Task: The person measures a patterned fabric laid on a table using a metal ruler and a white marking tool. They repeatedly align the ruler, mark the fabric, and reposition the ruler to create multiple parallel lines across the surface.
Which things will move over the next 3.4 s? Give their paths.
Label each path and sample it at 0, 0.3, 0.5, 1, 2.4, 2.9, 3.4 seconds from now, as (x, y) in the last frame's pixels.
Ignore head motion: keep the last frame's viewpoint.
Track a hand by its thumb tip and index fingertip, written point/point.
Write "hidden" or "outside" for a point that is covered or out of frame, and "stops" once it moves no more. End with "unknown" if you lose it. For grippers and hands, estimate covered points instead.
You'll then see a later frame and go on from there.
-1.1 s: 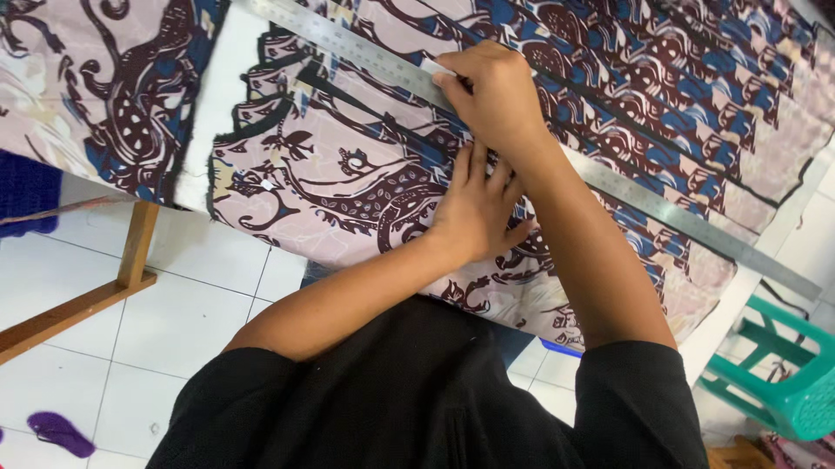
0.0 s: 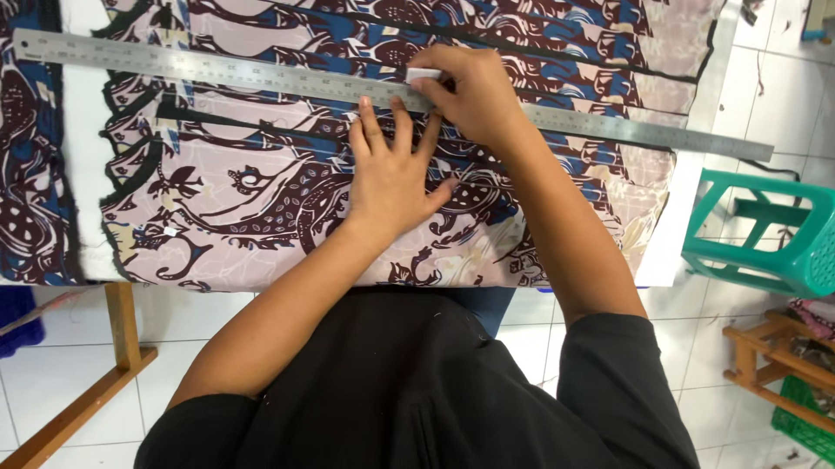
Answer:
long metal ruler: (402, 96) (402, 96) (402, 96) (402, 96) (438, 66) (392, 27) (392, 27)
white tailor's chalk: (423, 77) (421, 81) (450, 90) (616, 132) hidden (534, 191) (529, 207)
left hand: (452, 181)/(434, 110) (454, 183)/(434, 112) (456, 186)/(443, 115) (459, 181)/(450, 115) (388, 81)/(395, 61) (347, 97)/(346, 73) unknown
right hand: (416, 83)/(415, 62) (422, 89)/(418, 69) (457, 99)/(456, 82) (623, 136)/(621, 126) unknown

